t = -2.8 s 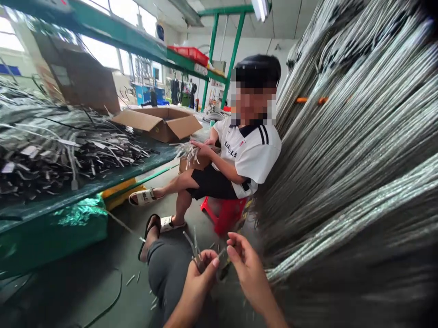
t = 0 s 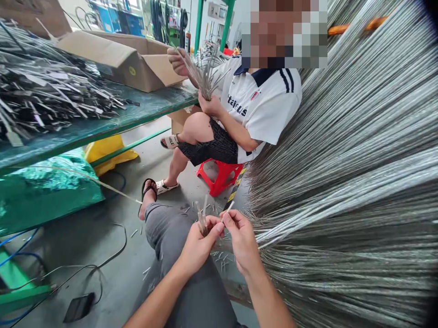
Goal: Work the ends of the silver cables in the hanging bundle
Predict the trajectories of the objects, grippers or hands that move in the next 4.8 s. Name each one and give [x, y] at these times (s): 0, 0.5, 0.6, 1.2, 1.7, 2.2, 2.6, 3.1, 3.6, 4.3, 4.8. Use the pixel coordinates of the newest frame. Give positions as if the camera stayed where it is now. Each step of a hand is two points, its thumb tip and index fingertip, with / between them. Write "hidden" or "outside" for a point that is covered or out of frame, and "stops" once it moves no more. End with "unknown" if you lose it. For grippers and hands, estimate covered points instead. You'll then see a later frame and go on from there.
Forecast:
bunch of silver cables: [204, 226] [211, 220] [212, 220] [213, 213] [214, 218] [216, 214] [216, 212] [215, 210] [215, 210] [198, 222] [194, 220]
left hand: [224, 223]/[223, 230] [222, 220]/[221, 238] [223, 221]/[222, 239] [224, 215]/[218, 234] [224, 220]/[217, 239] [226, 215]/[219, 232] [225, 212]/[218, 229] [224, 211]/[218, 227] [223, 211]/[217, 228] [213, 218]/[221, 220] [208, 215]/[211, 206]
right hand: [224, 212]/[221, 218] [221, 212]/[219, 220] [223, 210]/[220, 219] [225, 204]/[222, 209] [221, 208]/[221, 216] [227, 199]/[224, 207] [226, 194]/[225, 201] [227, 189]/[226, 194] [228, 186]/[228, 192] [234, 206]/[245, 194] [233, 217]/[233, 202]

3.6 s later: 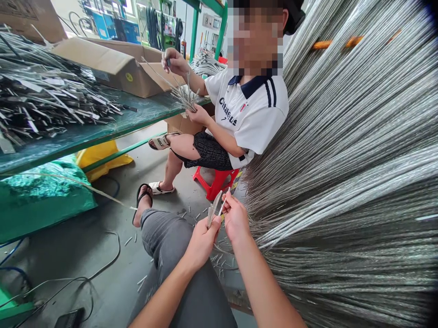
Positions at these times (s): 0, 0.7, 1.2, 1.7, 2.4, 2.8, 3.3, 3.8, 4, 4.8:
bunch of silver cables: [212, 215] [196, 227] [192, 225] [204, 236] [205, 244] [198, 235] [199, 233] [196, 236] stops
left hand: [221, 215]/[215, 232] [211, 223]/[219, 225] [206, 220]/[209, 210] [204, 219]/[208, 212] [208, 220]/[212, 222] [218, 228]/[215, 236] [219, 226]/[219, 231] [216, 231]/[216, 232] [218, 231]/[217, 232] [220, 234]/[219, 236]
right hand: [225, 191]/[225, 196] [231, 210]/[242, 198] [230, 221]/[231, 206] [216, 237]/[212, 243] [218, 242]/[214, 244] [220, 224]/[216, 221] [223, 225]/[221, 225] [218, 219]/[215, 226] [222, 218]/[220, 226] [220, 219]/[219, 232]

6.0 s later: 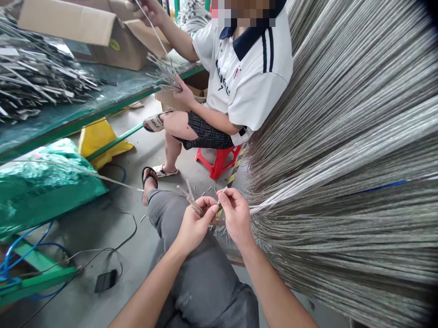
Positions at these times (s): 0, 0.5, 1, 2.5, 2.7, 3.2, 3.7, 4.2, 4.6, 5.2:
bunch of silver cables: [198, 209] [193, 208] [201, 206] [208, 194] [201, 201] [200, 208] [190, 200] [196, 203] [199, 203] [201, 205]
left hand: [219, 205]/[217, 208] [215, 202]/[213, 206] [218, 203]/[222, 203] [218, 196]/[214, 210] [213, 198]/[212, 209] [201, 192]/[209, 190] [200, 192]/[205, 183] [204, 195]/[210, 185] [207, 195]/[216, 189] [199, 189]/[208, 190]
right hand: [219, 194]/[216, 198] [219, 192]/[216, 198] [219, 196]/[220, 204] [225, 171]/[223, 177] [245, 162]/[239, 171] [210, 211]/[209, 216] [220, 194]/[219, 180] [206, 206]/[203, 215] [209, 205]/[204, 211] [225, 197]/[224, 208]

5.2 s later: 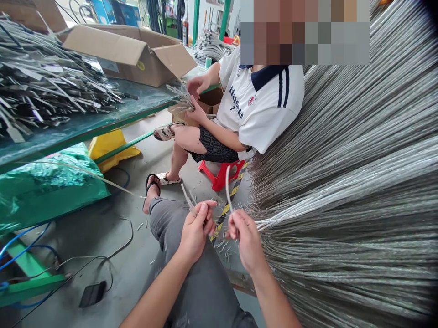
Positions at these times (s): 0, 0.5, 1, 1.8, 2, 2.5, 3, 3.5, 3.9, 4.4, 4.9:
bunch of silver cables: [209, 219] [210, 221] [204, 220] stops
left hand: [208, 203]/[217, 204] [212, 205]/[213, 203] [219, 212]/[216, 223] [223, 215]/[222, 216] [224, 217]/[224, 219] [223, 216]/[223, 216] [227, 220]/[226, 222] [223, 213]/[221, 218] stops
right hand: [234, 213]/[231, 224] [217, 229]/[217, 241] [223, 206]/[218, 204] [227, 209]/[225, 214] [225, 206]/[223, 213] [227, 212]/[228, 216] [226, 206]/[228, 218] [223, 218]/[221, 218] [228, 206]/[224, 214] [223, 211]/[219, 210] [230, 206]/[223, 207]

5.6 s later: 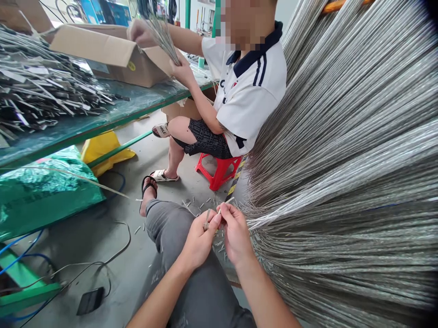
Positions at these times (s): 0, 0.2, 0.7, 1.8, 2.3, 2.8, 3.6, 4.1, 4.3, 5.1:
right hand: [221, 203]/[219, 211] [221, 197]/[218, 205] [219, 190]/[217, 198] [220, 191]/[219, 196] [219, 186]/[219, 191] [219, 191]/[219, 188] [217, 195]/[218, 192] [215, 193]/[212, 195] [220, 193]/[216, 201] [220, 186]/[211, 204]

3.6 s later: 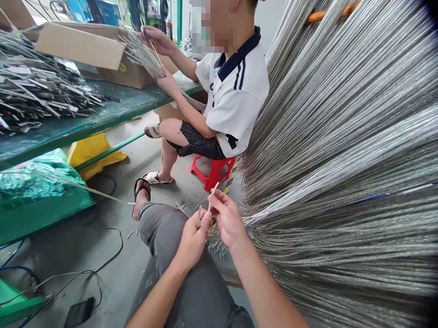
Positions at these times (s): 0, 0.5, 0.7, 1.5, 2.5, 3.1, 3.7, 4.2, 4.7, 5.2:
bunch of silver cables: [202, 219] [201, 220] [204, 218] [204, 218] [205, 213] [204, 212] [204, 213] [205, 235] [200, 231] [225, 259]
left hand: [211, 212]/[208, 227] [210, 213]/[208, 227] [213, 211]/[210, 226] [213, 212]/[209, 227] [213, 208]/[212, 221] [213, 208]/[213, 220] [212, 210]/[210, 223] [214, 229]/[210, 247] [210, 223]/[213, 237] [226, 273]/[226, 288]
right hand: [211, 195]/[212, 192] [209, 193]/[206, 196] [213, 193]/[210, 201] [214, 187]/[205, 205] [213, 185]/[210, 195] [212, 181]/[212, 191] [213, 180]/[213, 188] [250, 166]/[243, 173] [225, 202]/[221, 216] [231, 260]/[240, 266]

